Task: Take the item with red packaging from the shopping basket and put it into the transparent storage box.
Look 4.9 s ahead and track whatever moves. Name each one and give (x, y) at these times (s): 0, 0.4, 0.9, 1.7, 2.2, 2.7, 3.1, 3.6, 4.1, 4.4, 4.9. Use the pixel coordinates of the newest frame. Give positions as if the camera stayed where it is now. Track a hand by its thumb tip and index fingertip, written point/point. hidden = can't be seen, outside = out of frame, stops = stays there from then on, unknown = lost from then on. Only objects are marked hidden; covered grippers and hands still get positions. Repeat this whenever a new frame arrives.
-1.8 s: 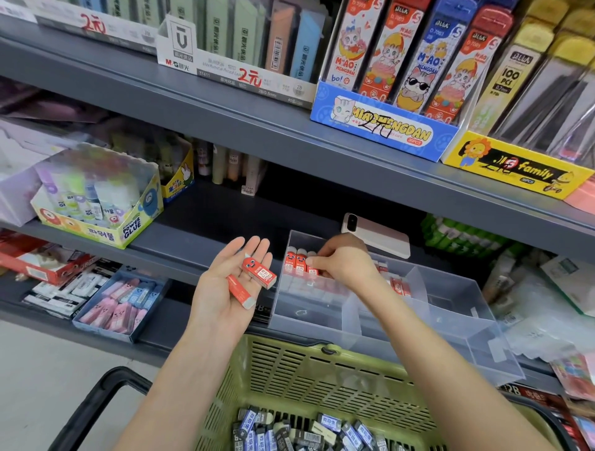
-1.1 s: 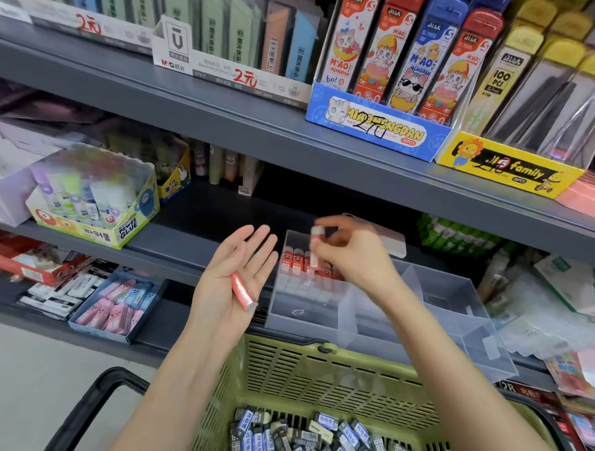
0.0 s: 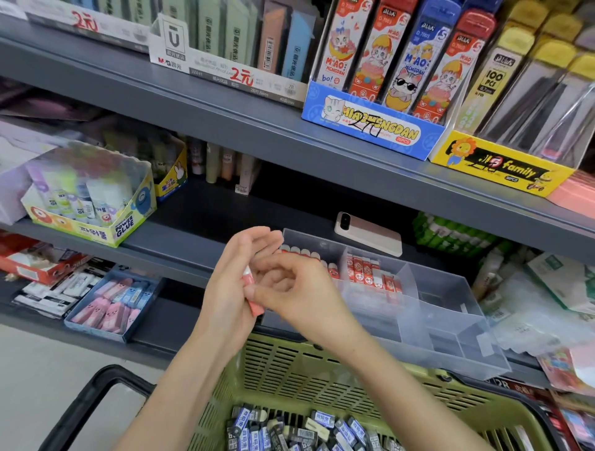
red-sleeved eraser: (251, 293) (329, 256) (326, 268) (329, 284) stops
left hand: (246, 234)/(274, 229) (258, 242)/(284, 234) (262, 247)/(285, 239) (287, 288)/(294, 287) outside/(242, 431) outside/(218, 442) outside/(218, 438) outside/(220, 438) (226, 446)/(237, 435) (276, 405)/(315, 438) (215, 406)/(237, 435)
right hand: (241, 291)/(244, 271) (331, 241)/(337, 246) (313, 249)/(324, 249) outside/(311, 437) outside outside outside outside outside (276, 439)/outside outside

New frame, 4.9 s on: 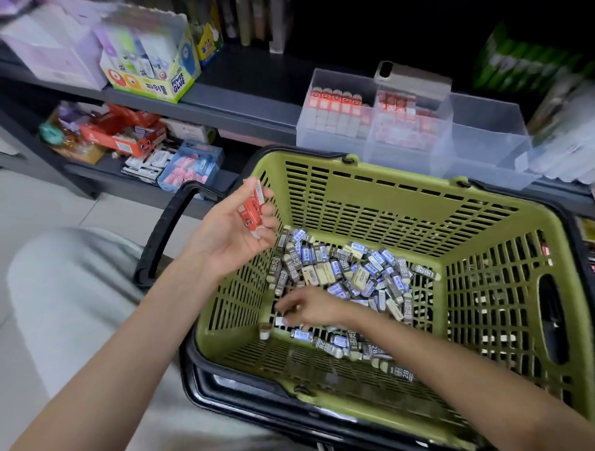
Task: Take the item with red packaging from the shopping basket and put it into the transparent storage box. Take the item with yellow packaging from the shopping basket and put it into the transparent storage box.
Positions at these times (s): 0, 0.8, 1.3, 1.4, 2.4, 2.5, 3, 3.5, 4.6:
red-sleeved eraser: hidden hidden hidden hidden (381, 262) (379, 247) (364, 240) hidden (320, 245)
red-sleeved eraser: (249, 216) (306, 267) (348, 244) (351, 242) (345, 247) (356, 250) (330, 231) (331, 242) (312, 212)
red-sleeved eraser: (258, 197) (322, 241) (347, 234) (348, 232) (344, 237) (356, 242) (328, 240) (327, 241) hidden
left hand: (259, 179)/(276, 196) (347, 246)/(345, 256) (371, 250)/(362, 245) (373, 248)/(364, 243) (378, 251)/(364, 251) (389, 249)/(375, 250) (350, 232)/(340, 232) (356, 218)/(347, 240) (343, 230)/(331, 228)
right hand: (284, 321)/(276, 307) (329, 268)/(324, 255) (380, 353)/(384, 350) (375, 357)/(372, 347) (389, 268)/(387, 264) (386, 261)/(382, 257) (359, 280)/(361, 262) (336, 257)/(342, 233) (326, 241)/(322, 237)

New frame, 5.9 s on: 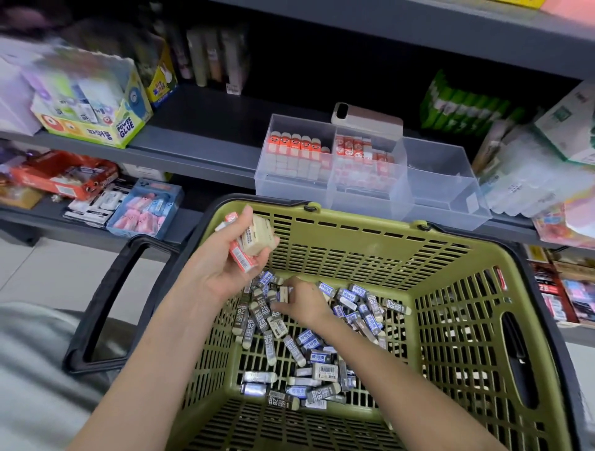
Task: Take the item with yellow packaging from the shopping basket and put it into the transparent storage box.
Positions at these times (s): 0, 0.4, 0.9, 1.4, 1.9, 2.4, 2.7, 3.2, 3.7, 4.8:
red-sleeved eraser: (242, 258) (257, 254) (329, 194) (328, 183) (362, 182) (373, 189) (370, 184) (358, 181) (370, 178) (349, 196)
red-sleeved eraser: (232, 219) (253, 204) (290, 180) (329, 156) (368, 131) (378, 144) (371, 136) (353, 134) (355, 130) (375, 154)
red-sleeved eraser: hidden hidden hidden hidden hidden hidden (357, 145) (343, 144) (348, 142) (360, 157)
pale yellow eraser: (284, 295) (324, 273) (432, 156) (407, 183) (407, 183) (407, 183) (407, 183) (407, 183) hidden hidden
pale yellow eraser: (262, 234) (285, 230) (357, 173) (354, 164) (393, 162) (421, 162) (454, 133) (406, 175) hidden hidden
pale yellow eraser: (251, 236) (273, 231) (348, 171) (346, 160) (385, 157) (406, 157) (403, 157) (390, 156) (401, 148) hidden
left hand: (256, 210)/(267, 224) (274, 203)/(286, 216) (355, 141)/(356, 157) (357, 131)/(355, 150) (396, 131)/(401, 147) (412, 146)/(413, 157) (405, 150)/(402, 153) (394, 150)/(377, 147) (398, 146)/(391, 141) (399, 183)/(397, 169)
right hand: (271, 304)/(284, 287) (326, 280)/(318, 266) (428, 154)/(434, 146) (416, 162)/(406, 169) (396, 155)/(381, 149) (415, 161)/(421, 137) (463, 115)/(459, 124) (411, 153)/(409, 174) (389, 161)/(394, 166) (399, 133)/(386, 130)

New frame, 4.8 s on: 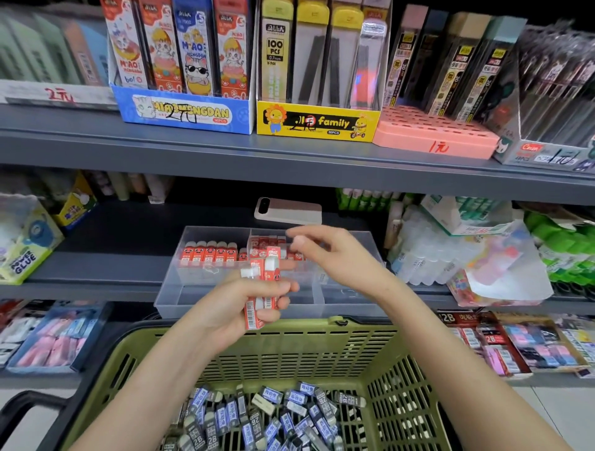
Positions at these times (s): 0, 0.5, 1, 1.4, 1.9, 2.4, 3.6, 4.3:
red-sleeved eraser: (251, 312) (214, 320) (157, 324) (164, 317) (159, 303) (139, 302) (128, 293) (132, 291)
red-sleeved eraser: (271, 265) (281, 268) (238, 246) (191, 264) (241, 231) (233, 245) hidden hidden
red-sleeved eraser: (258, 270) (229, 285) (161, 288) (169, 277) (157, 262) (145, 256) (192, 244) hidden
red-sleeved eraser: hidden (211, 278) (144, 278) (162, 271) (149, 260) (128, 263) (122, 275) (126, 257)
left hand: (294, 293)/(299, 272) (252, 292)/(265, 281) (177, 266)/(185, 275) (194, 265)/(205, 262) (170, 247)/(173, 250) (143, 243)/(159, 250) (98, 247)/(127, 247) (101, 249)/(137, 233)
right hand: (294, 240)/(284, 235) (293, 254)/(280, 249) (249, 242)/(244, 235) (196, 259)/(188, 243) (240, 221)/(233, 206) (229, 228)/(226, 224) (203, 225)/(198, 228) (124, 270)/(141, 274)

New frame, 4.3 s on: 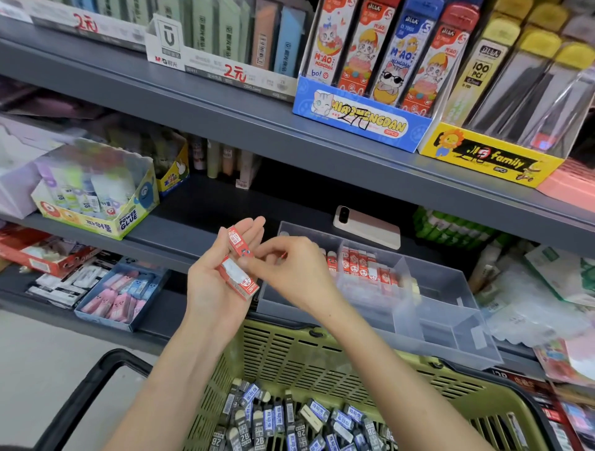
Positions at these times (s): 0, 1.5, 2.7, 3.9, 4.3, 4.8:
red-sleeved eraser: (240, 278) (264, 266) hidden hidden hidden hidden
red-sleeved eraser: (238, 243) hidden (292, 247) stops
bunch of pale yellow erasers: hidden hidden hidden (345, 417) (314, 432) (277, 450)
left hand: (224, 230)/(251, 220) (256, 242)/(280, 234) (319, 294)/(309, 267) (351, 408)/(357, 398) (302, 446)/(304, 443) (300, 441)/(300, 442)
right hand: (240, 256)/(249, 262) (262, 273)/(266, 262) (377, 268)/(390, 292) (360, 429)/(353, 432) outside outside

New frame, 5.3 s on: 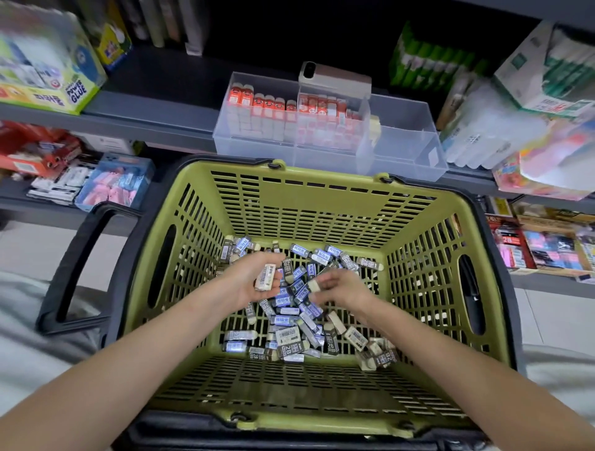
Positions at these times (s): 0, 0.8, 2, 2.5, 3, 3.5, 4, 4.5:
bunch of pale yellow erasers: (266, 277) (282, 299) (290, 285) (259, 248) (262, 250) (269, 239) (327, 147) (329, 114)
pale yellow eraser with barcode: (288, 336) (288, 336) (288, 336) (287, 337) (289, 339) (305, 279) (430, 133) (372, 118)
left hand: (287, 258)/(285, 267) (307, 268)/(304, 293) (308, 247)/(317, 274) (277, 234)/(282, 246) (281, 236)/(286, 245) (290, 222)/(295, 235) (347, 123)/(353, 141) (350, 88)/(353, 106)
right hand: (309, 301)/(312, 285) (324, 302)/(321, 302) (296, 273)/(304, 267) (284, 333)/(290, 322) (286, 341)/(302, 329) (309, 284)/(307, 274) (440, 127)/(432, 125) (380, 108)/(371, 102)

